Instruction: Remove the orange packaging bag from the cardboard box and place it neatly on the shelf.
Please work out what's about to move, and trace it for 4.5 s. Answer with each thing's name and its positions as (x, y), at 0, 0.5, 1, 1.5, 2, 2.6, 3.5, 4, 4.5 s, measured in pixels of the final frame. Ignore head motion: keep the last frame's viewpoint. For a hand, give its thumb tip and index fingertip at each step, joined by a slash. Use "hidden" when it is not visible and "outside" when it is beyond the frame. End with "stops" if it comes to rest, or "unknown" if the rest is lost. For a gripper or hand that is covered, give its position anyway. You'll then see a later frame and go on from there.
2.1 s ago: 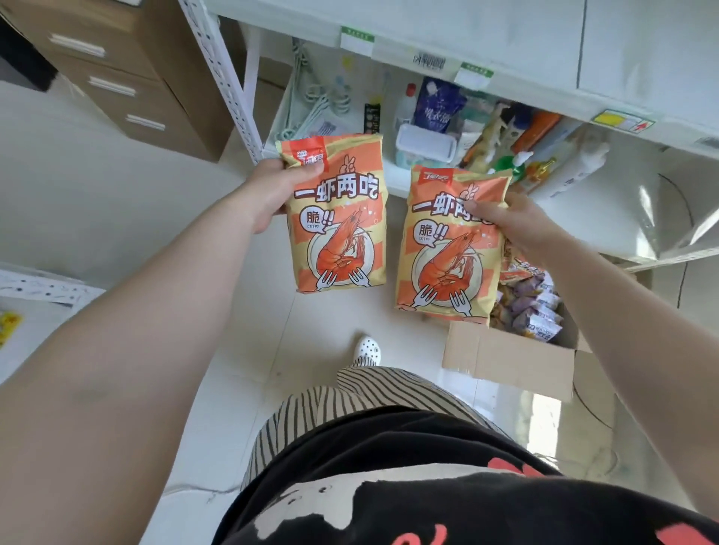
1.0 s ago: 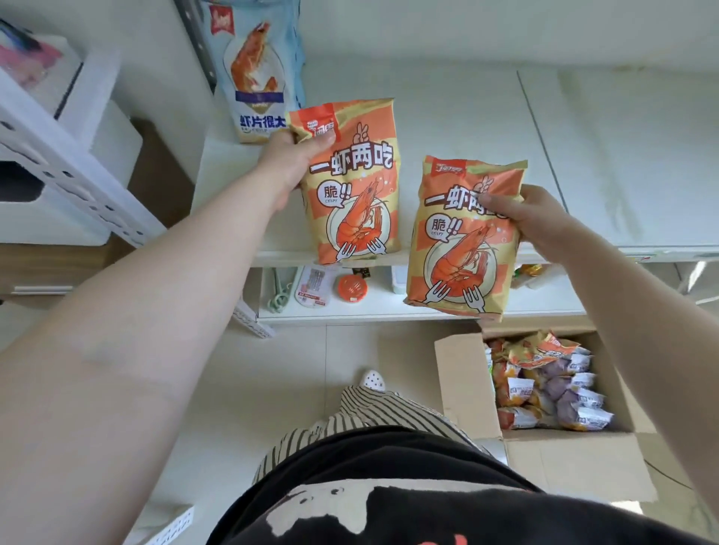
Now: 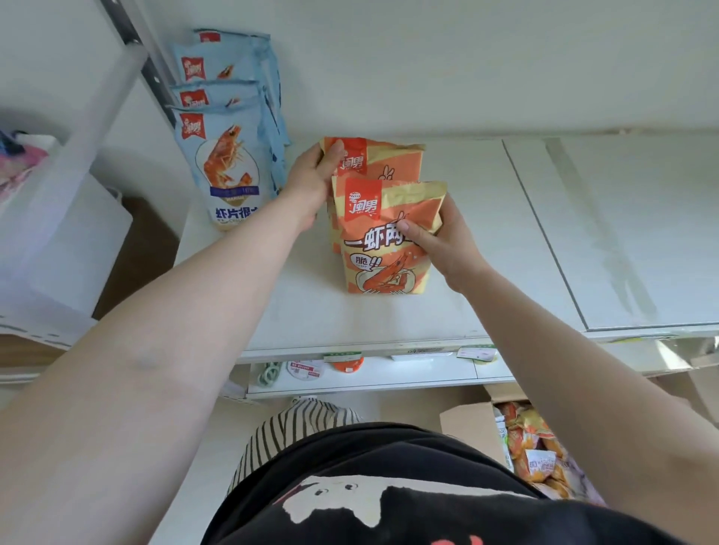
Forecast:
orange shrimp snack bag: (376, 169) (375, 163) (384, 164) (376, 167) (379, 165) (387, 166) (353, 91) (324, 57) (321, 45)
orange shrimp snack bag: (388, 235) (377, 237) (377, 238) (380, 239) (382, 236) (391, 243) (355, 157) (329, 119) (323, 107)
left hand: (343, 140)/(351, 150) (354, 127)/(352, 138) (406, 144)/(400, 147) (366, 208)/(343, 169) (366, 223)/(340, 175) (365, 227)/(374, 152) (337, 138)/(345, 79) unknown
right hand: (398, 227)/(413, 203) (390, 221)/(404, 193) (387, 216)/(405, 185) (383, 230)/(410, 187) (382, 282)/(401, 219) (366, 291)/(400, 234) (336, 200)/(362, 151) (314, 163)/(340, 116) (310, 146)/(336, 103)

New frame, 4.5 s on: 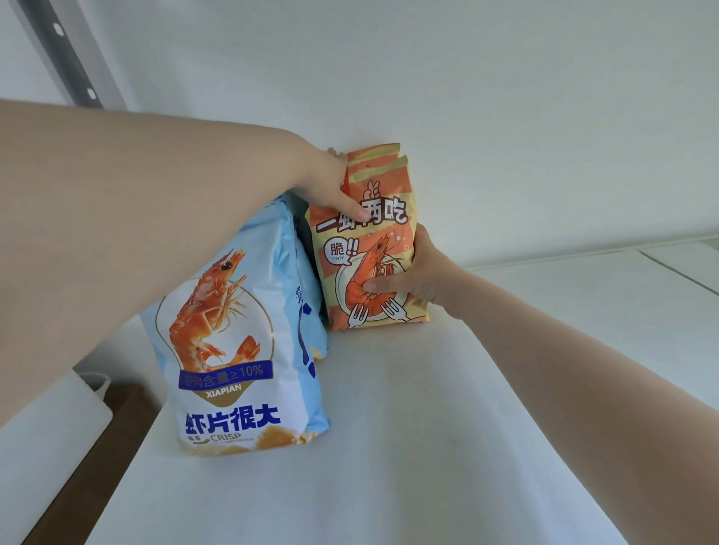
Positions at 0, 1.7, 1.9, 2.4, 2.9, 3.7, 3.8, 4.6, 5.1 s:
orange shrimp snack bag: (371, 157) (349, 87) (349, 87) hidden hidden hidden hidden hidden hidden
orange shrimp snack bag: (368, 249) (374, 276) stops
left hand: (373, 222)/(347, 155) (414, 263)/(393, 214) outside/(471, 382) unknown
right hand: (363, 285)/(394, 229) (468, 344)/(506, 241) outside/(646, 356) unknown

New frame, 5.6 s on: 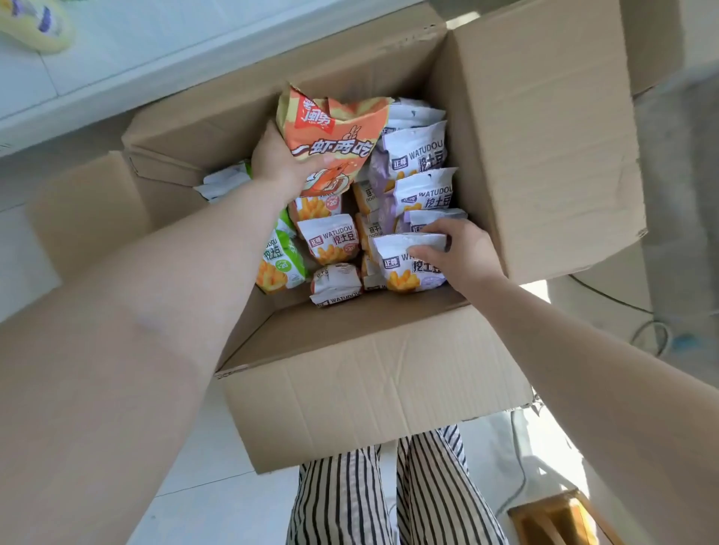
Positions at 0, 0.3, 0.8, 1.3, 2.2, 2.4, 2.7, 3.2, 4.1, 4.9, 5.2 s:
orange shrimp snack bag: (330, 146) (324, 150) (228, 218) outside hidden hidden hidden hidden hidden hidden hidden
purple potato snack bag: (409, 263) (411, 260) (436, 241) hidden hidden hidden hidden hidden hidden hidden hidden
left hand: (340, 156)/(293, 130) (327, 156)/(291, 134) (209, 219)/(192, 197) unknown
right hand: (409, 248)/(423, 235) (414, 241)/(429, 228) (466, 190)/(470, 199) unknown

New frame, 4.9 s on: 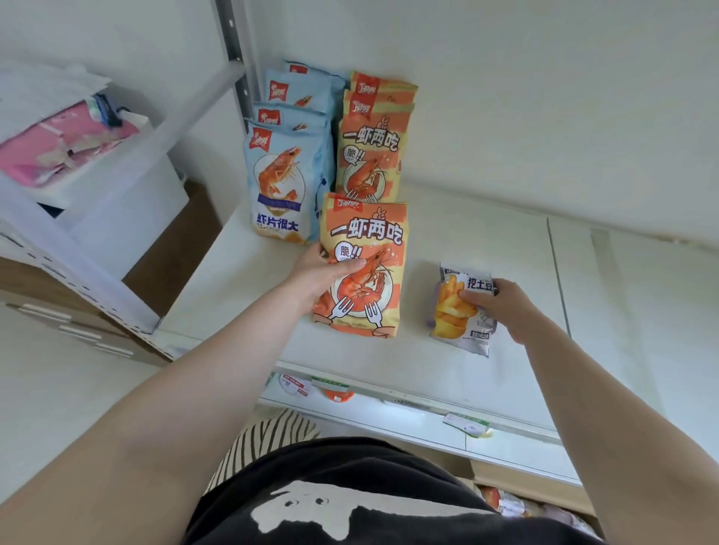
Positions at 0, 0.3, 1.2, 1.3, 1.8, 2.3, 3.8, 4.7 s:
orange shrimp snack bag: (361, 265) (378, 254) (384, 235) (382, 237) (376, 223) (364, 188) (361, 182) (359, 192)
left hand: (370, 260)/(353, 244) (381, 256)/(366, 230) (377, 232)/(361, 209) (382, 215)/(352, 175) (382, 179)/(381, 164) (369, 145)/(371, 121) (374, 151)/(375, 109) (430, 273)/(414, 285)
right hand: (459, 296)/(465, 291) (438, 231)/(457, 212) (375, 269)/(390, 249) (378, 270)/(392, 249) (362, 256)/(395, 235) (355, 216)/(385, 202) (355, 211)/(406, 189) (468, 301)/(480, 322)

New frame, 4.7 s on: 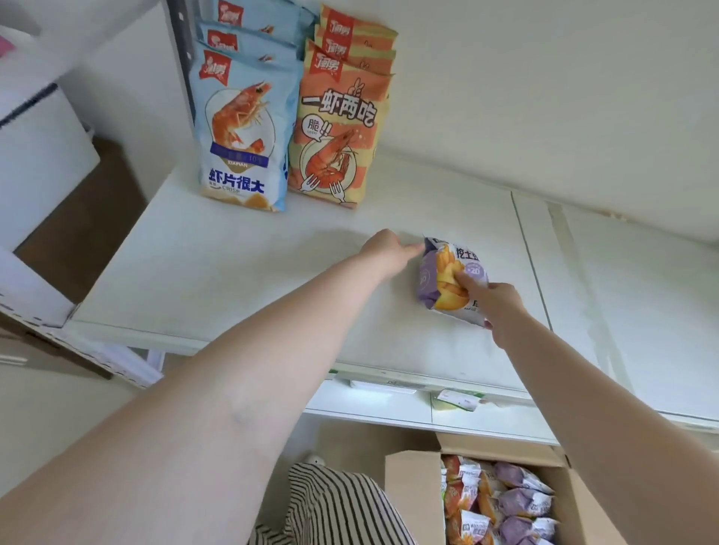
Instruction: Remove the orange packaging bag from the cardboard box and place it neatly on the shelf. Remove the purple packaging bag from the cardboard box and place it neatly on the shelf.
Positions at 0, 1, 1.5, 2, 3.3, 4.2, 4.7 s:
purple potato snack bag: (454, 282) (437, 156) hidden hidden hidden (411, 127) (411, 127)
left hand: (421, 240)/(404, 254) (444, 130)/(443, 122) unknown
right hand: (458, 271)/(470, 292) (422, 190)/(444, 176) unknown

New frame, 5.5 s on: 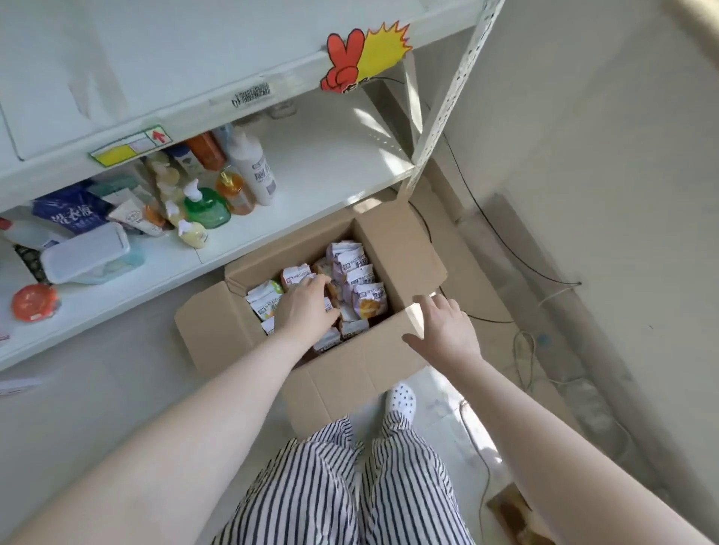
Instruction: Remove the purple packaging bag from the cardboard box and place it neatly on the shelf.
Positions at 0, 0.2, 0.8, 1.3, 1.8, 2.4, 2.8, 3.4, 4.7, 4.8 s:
purple potato snack bag: (368, 299) (368, 299) (365, 298) (364, 307) (360, 302) (336, 297) (115, 365) outside outside outside
purple potato snack bag: (358, 278) (358, 278) (359, 276) (345, 287) (313, 279) (240, 294) outside outside outside outside
left hand: (335, 305)/(327, 276) (339, 289)/(333, 265) (349, 278)/(348, 266) (332, 282)/(328, 287) (295, 272)/(293, 276) (180, 290)/(189, 293) outside outside outside outside
right hand: (404, 334)/(417, 300) (395, 302)/(400, 276) (365, 297)/(367, 279) (368, 296)/(370, 297) (360, 290)/(376, 287) (326, 273)/(343, 271) (54, 348)/(79, 329) outside outside outside

